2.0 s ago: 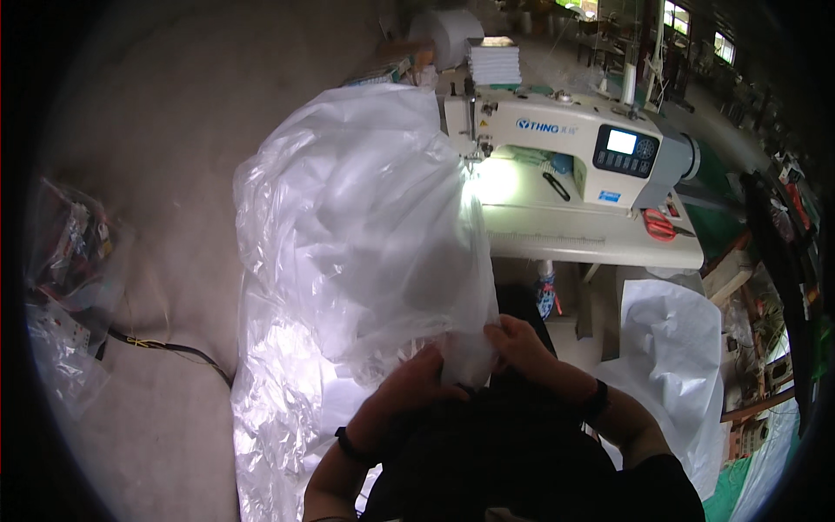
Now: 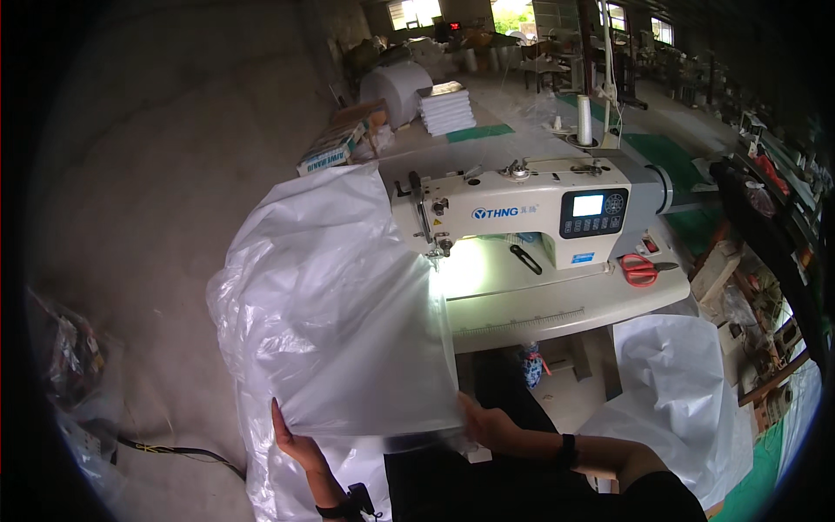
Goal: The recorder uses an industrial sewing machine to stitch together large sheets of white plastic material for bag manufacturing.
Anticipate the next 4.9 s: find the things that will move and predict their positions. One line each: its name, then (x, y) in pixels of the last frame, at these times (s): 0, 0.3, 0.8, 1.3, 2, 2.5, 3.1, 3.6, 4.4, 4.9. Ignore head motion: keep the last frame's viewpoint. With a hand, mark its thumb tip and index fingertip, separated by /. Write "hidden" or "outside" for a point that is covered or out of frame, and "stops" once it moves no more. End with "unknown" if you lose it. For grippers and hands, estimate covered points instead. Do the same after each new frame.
large translucent white plastic sheet: (333, 326) (332, 307) (316, 285) (314, 271) (313, 271) (314, 270) (311, 271) stops
left hand: (294, 424)/(277, 403) (294, 390)/(276, 370) (304, 345)/(293, 318) (312, 314)/(303, 294) (389, 313)/(398, 295) (430, 281)/(428, 279) (434, 285)/(434, 281) (432, 284)/(428, 282) (423, 293)/(432, 281) (421, 289)/(431, 276)
right hand: (468, 423)/(455, 405) (461, 398)/(460, 368) (446, 347)/(450, 332) (444, 307)/(446, 299) (460, 292)/(441, 288) (442, 287)/(445, 287) (442, 284)/(443, 281) (443, 275)/(449, 279) (452, 289)/(445, 283) (455, 290)/(451, 286)

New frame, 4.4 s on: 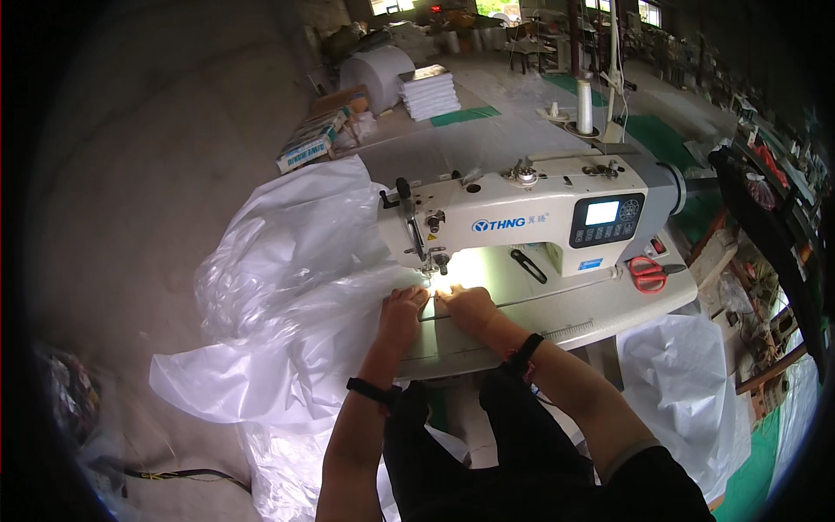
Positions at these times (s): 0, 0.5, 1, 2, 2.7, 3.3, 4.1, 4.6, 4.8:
large translucent white plastic sheet: (290, 294) (289, 295) (277, 292) (319, 339) (317, 395) (322, 404) (315, 386) (312, 369) (311, 358)
left hand: (417, 307)/(426, 293) (415, 302)/(424, 286) (312, 327)/(314, 321) (293, 327)/(275, 321) (327, 357)/(307, 337) (428, 406)/(422, 405) (415, 407)/(409, 396) (346, 379)/(331, 358) (344, 359)/(331, 343)
right hand: (449, 301)/(440, 294) (451, 301)/(447, 296) (425, 333)/(421, 337) (518, 406)/(502, 404) (450, 501)/(448, 499) (447, 390)/(458, 380) (450, 379)/(450, 351) (440, 330)/(445, 320) (434, 314)/(436, 309)

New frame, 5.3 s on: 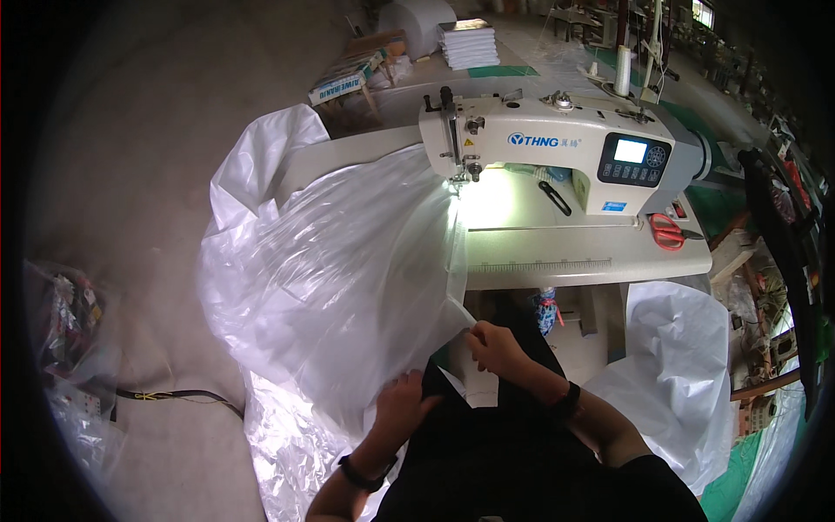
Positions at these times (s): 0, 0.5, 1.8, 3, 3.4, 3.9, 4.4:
large translucent white plastic sheet: (333, 281) (338, 303) (338, 295) (332, 269) (331, 271) (346, 230) (340, 249)
left hand: (441, 400)/(421, 380) (440, 459)/(451, 451) (471, 330)/(466, 333) (418, 402)/(414, 398) (327, 297)/(316, 280) (323, 235)/(315, 224) (329, 239)/(328, 225)
right hand: (468, 338)/(473, 341) (415, 364)/(408, 350) (471, 294)/(478, 281) (458, 236)/(460, 233) (466, 297)/(480, 284) (433, 361)/(421, 350) (464, 338)/(466, 333)

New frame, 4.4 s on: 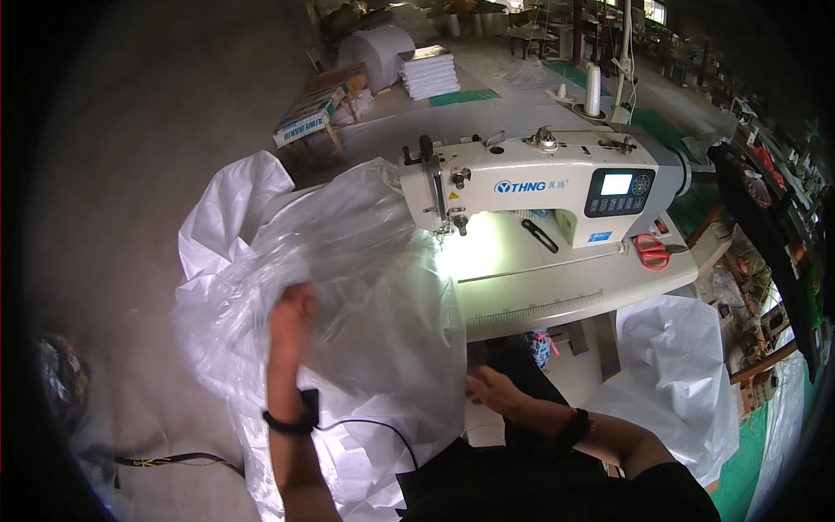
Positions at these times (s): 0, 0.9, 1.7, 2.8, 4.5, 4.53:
large translucent white plastic sheet: (326, 313) (333, 336) (322, 332) (317, 299) (336, 344) (336, 344)
left hand: (314, 305)/(311, 289) (403, 355)/(396, 346) (446, 306)/(454, 293) (349, 312)/(342, 294) (477, 411)/(466, 417) (480, 411)/(469, 416)
right hand: (463, 387)/(464, 380) (466, 356)/(452, 355) (467, 337)/(468, 315) (444, 280)/(449, 266) (488, 380)/(499, 356) (487, 380)/(496, 357)

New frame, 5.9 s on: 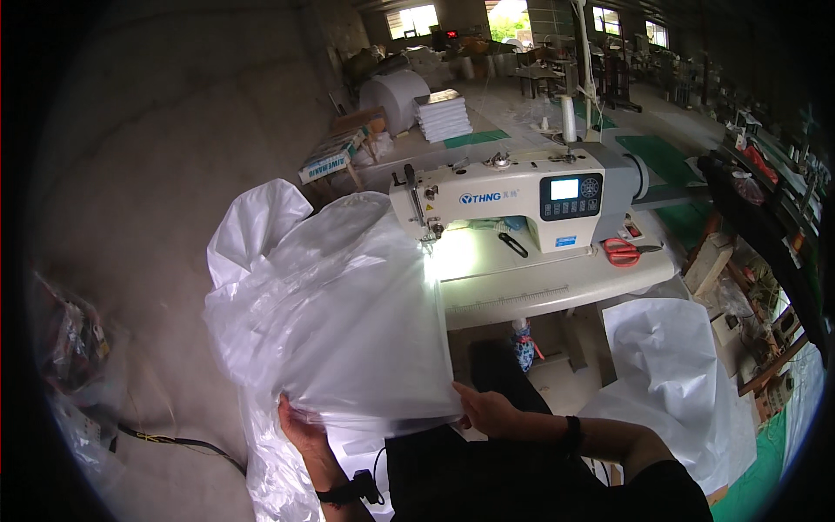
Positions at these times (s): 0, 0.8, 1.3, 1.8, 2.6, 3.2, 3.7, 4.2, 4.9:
large translucent white plastic sheet: (337, 320) (328, 284) (315, 273) (311, 269) (317, 267) (317, 270) (315, 272) (312, 277) (309, 275)
left hand: (282, 399)/(287, 386) (308, 334)/(306, 345) (316, 298)/(312, 306) (308, 291)/(303, 307) (418, 278)/(418, 276) (425, 290)/(434, 274) (437, 281)/(429, 277) (433, 281)/(425, 279) (430, 282)/(430, 277)
right hand: (459, 411)/(453, 391) (441, 347)/(441, 327) (438, 300)/(440, 290) (449, 284)/(441, 278) (438, 274)/(443, 270) (440, 277)/(444, 276) (443, 276)/(444, 277) (441, 281)/(445, 281) (439, 273)/(441, 274)

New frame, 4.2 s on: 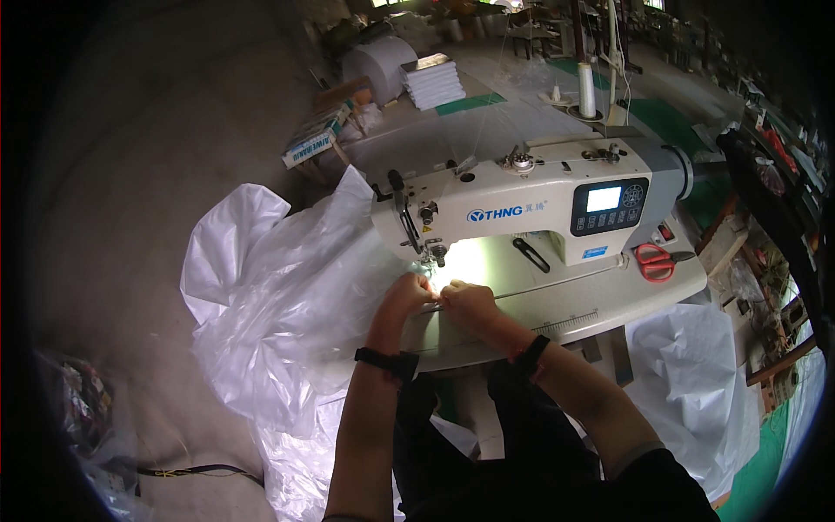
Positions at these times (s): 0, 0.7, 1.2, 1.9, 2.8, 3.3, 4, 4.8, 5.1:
large translucent white plastic sheet: (294, 311) (290, 309) (290, 310) (290, 310) (285, 309) (272, 324) (336, 362) (301, 386) (295, 382)
left hand: (436, 299)/(427, 296) (433, 304)/(432, 296) (422, 288)/(417, 284) (424, 302)/(431, 290) (401, 298)/(400, 282) (330, 338)/(333, 325) (244, 433)/(241, 441) (204, 465)/(210, 461) (244, 410)/(242, 397)
right hand: (446, 301)/(451, 300) (442, 292)/(445, 291) (442, 289)/(451, 292) (453, 300)/(442, 292) (453, 293)/(447, 287) (428, 360)/(425, 353) (456, 398)/(453, 394) (436, 420)/(427, 415) (392, 429)/(390, 420)

